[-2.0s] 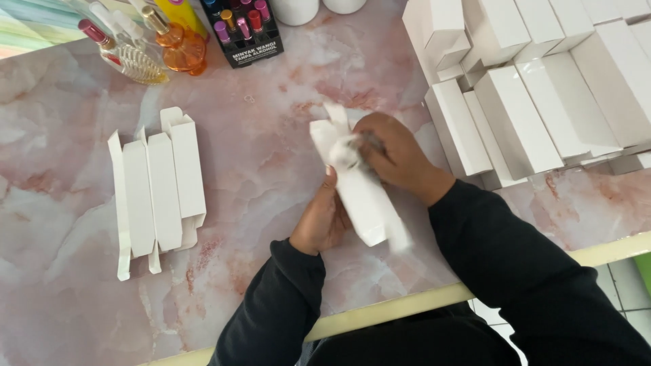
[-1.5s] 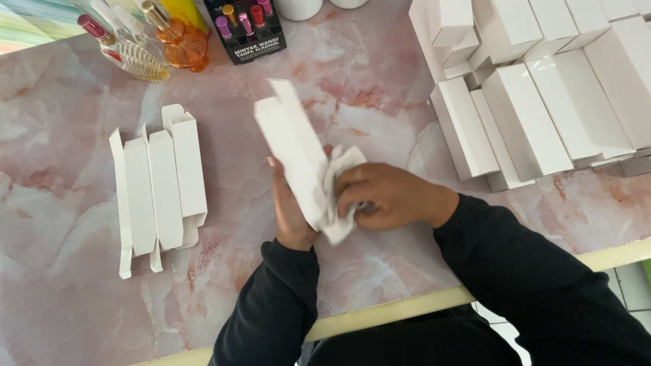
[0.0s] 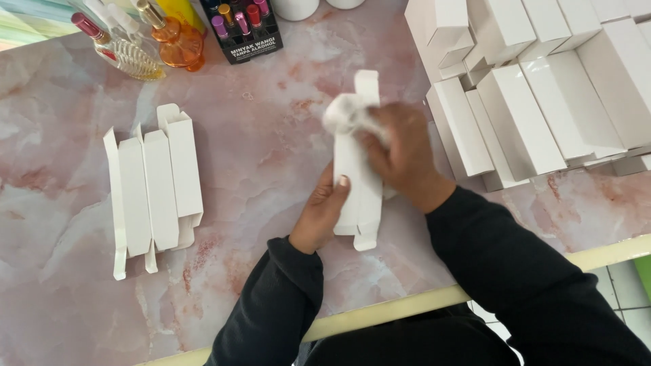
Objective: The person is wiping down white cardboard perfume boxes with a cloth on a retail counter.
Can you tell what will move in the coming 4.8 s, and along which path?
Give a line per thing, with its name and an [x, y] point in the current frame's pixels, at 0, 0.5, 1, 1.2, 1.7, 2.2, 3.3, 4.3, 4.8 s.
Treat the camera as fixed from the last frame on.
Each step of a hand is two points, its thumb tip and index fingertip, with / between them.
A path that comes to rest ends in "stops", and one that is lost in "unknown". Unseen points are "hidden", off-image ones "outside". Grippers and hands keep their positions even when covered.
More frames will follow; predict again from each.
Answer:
white cardboard box with open flaps: [358, 171] [333, 152] [262, 136] [271, 141] [316, 134] [365, 171] [300, 128] [304, 136] [354, 157]
white wiping cloth: [348, 115] [313, 151] [340, 169] [359, 113] [340, 156] [389, 108] [339, 163] [338, 169] [375, 128]
left hand: [345, 177]/[348, 152] [274, 174]/[322, 137] [251, 154]/[277, 133] [273, 151]/[279, 143] [330, 158]/[310, 138] [380, 192]/[349, 157] [298, 144]/[299, 124] [296, 151]/[301, 131] [345, 167]/[353, 158]
right hand: [356, 133]/[360, 111] [333, 175]/[317, 158] [351, 168]/[339, 163] [373, 116]/[377, 105] [341, 164]/[358, 132] [390, 111]/[418, 92] [340, 176]/[340, 143] [338, 190]/[339, 142] [369, 133]/[388, 96]

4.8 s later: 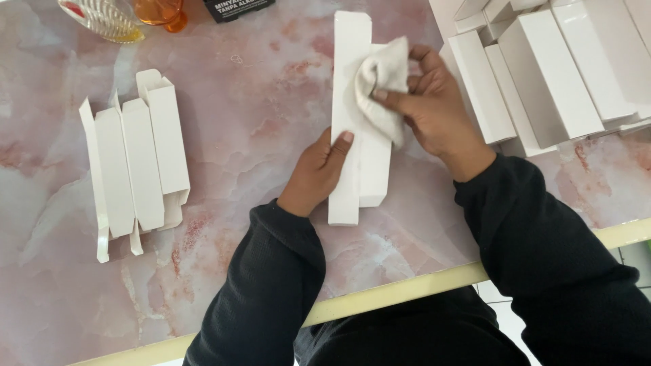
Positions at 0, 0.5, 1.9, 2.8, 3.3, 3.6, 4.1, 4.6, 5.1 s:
white cardboard box with open flaps: [358, 124] [315, 99] [299, 105] [312, 110] [316, 66] [324, 84] [337, 94] [361, 101] [369, 110]
white wiping cloth: [382, 89] [345, 128] [347, 141] [420, 43] [365, 102] [380, 96] [380, 98] [405, 79] [401, 84]
left hand: [348, 135]/[357, 127] [306, 113]/[306, 93] [292, 110]/[297, 95] [303, 122]/[298, 98] [338, 132]/[302, 85] [325, 125]/[321, 106] [330, 127]/[328, 101] [340, 133]/[339, 116] [353, 142]/[351, 133]
right hand: [375, 96]/[398, 52] [343, 143]/[349, 98] [343, 150]/[345, 88] [475, 23]/outside [365, 119]/[375, 69] [360, 111]/[393, 69] [354, 122]/[377, 81] [382, 87]/[410, 55] [373, 100]/[400, 61]

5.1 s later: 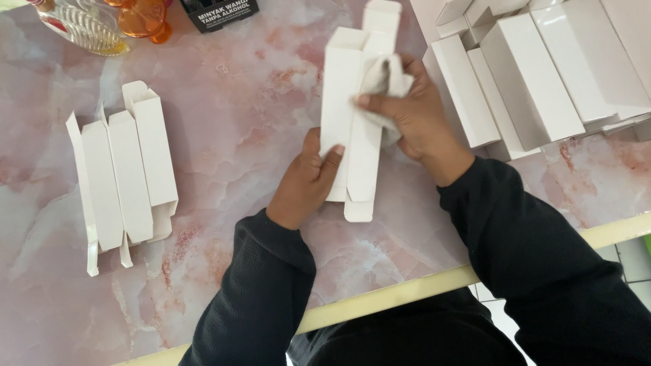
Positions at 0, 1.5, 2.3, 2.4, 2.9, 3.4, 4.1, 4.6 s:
white cardboard box with open flaps: [355, 117] [305, 95] [365, 123] [356, 119] [345, 118] [344, 112] [357, 124] [366, 132]
white wiping cloth: [387, 89] [345, 136] [420, 62] [401, 72] [382, 97] [380, 97] [399, 72] [417, 59]
left hand: [340, 149]/[339, 139] [295, 129]/[294, 119] [343, 156]/[341, 137] [336, 151]/[335, 132] [328, 141]/[335, 132] [325, 142]/[329, 133] [336, 152]/[339, 140] [328, 149]/[391, 153]
right hand: [359, 106]/[384, 66] [323, 156]/[334, 115] [396, 64]/[423, 28] [381, 75]/[400, 42] [351, 120]/[366, 58] [348, 110]/[368, 62] [373, 92]/[400, 30] [404, 56]/[424, 13]

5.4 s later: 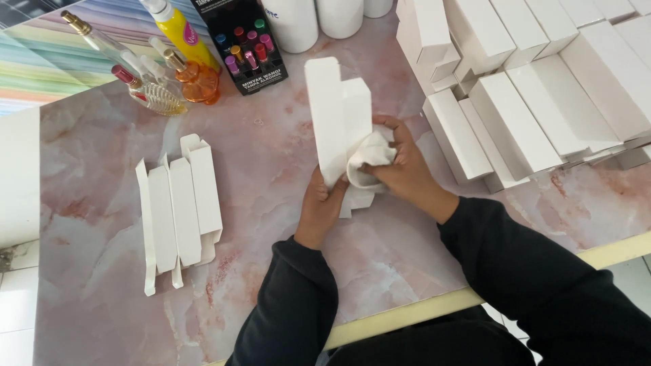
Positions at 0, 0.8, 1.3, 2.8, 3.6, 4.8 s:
white cardboard box with open flaps: [343, 137] [342, 143] [286, 142] [311, 175] [379, 194] [303, 163]
white wiping cloth: [370, 158] [370, 159] [425, 109] [391, 140] [390, 151] [378, 155]
left hand: [347, 173]/[337, 151] [353, 166]/[341, 154] [333, 168]/[321, 154] [356, 185]/[340, 165] [380, 224]/[386, 219] [345, 180]/[330, 156]
right hand: [362, 168]/[378, 117] [359, 173]/[373, 115] [446, 89]/[433, 92] [384, 145]/[390, 101] [391, 149]/[385, 108] [377, 133]/[396, 110]

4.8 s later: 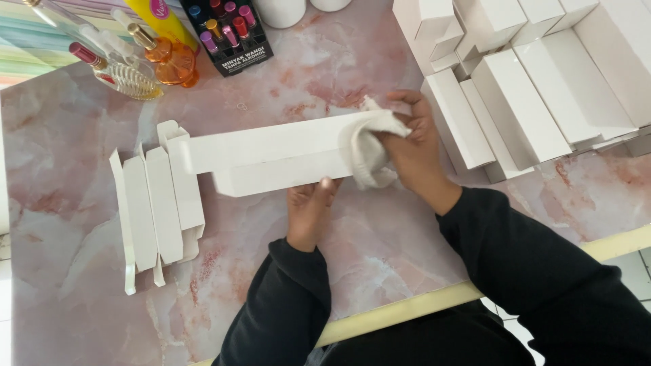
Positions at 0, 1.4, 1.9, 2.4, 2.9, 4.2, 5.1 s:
white cardboard box with open flaps: [290, 155] [320, 144] [367, 180] [384, 192] [359, 167] [356, 168] [222, 176]
white wiping cloth: [372, 145] [403, 113] [396, 112] [443, 105] [376, 142] [402, 106] [391, 116]
left hand: [336, 173]/[320, 147] [329, 162]/[324, 153] [363, 194]/[363, 182] [373, 196]/[390, 183] [357, 178]/[348, 161] [357, 180]/[343, 151] [245, 230]/[243, 201]
right hand: [371, 121]/[392, 94] [368, 124]/[369, 106] [385, 106]/[392, 90] [401, 127]/[398, 112] [362, 145]/[368, 119] [379, 106]/[415, 58] [211, 141]/[226, 111]

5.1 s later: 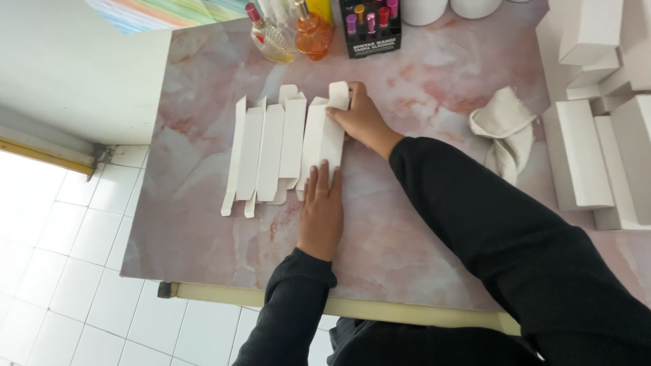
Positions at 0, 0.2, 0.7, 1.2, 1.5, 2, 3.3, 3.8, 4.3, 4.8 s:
white cardboard box with open flaps: [324, 142] [314, 144] [296, 136] [294, 144] stops
closed white cardboard box: [578, 155] [578, 155] [578, 155] [578, 155] [578, 155] [587, 136] [482, 128] stops
left hand: [332, 194]/[339, 169] [318, 192]/[324, 166] [313, 183]/[306, 159] [430, 167]/[429, 132] [458, 156]/[459, 134] [580, 126]/[564, 120] [435, 155]/[420, 120] [415, 143]/[417, 117] [415, 138]/[419, 118] [425, 145]/[419, 112]
right hand: [326, 110]/[344, 88] [323, 116]/[333, 82] [315, 118]/[320, 78] [456, 139]/[468, 103] [463, 157]/[475, 123] [553, 190]/[569, 155] [540, 117]/[560, 98] [538, 120]/[554, 100] [525, 122]/[549, 102] [539, 115]/[554, 118]

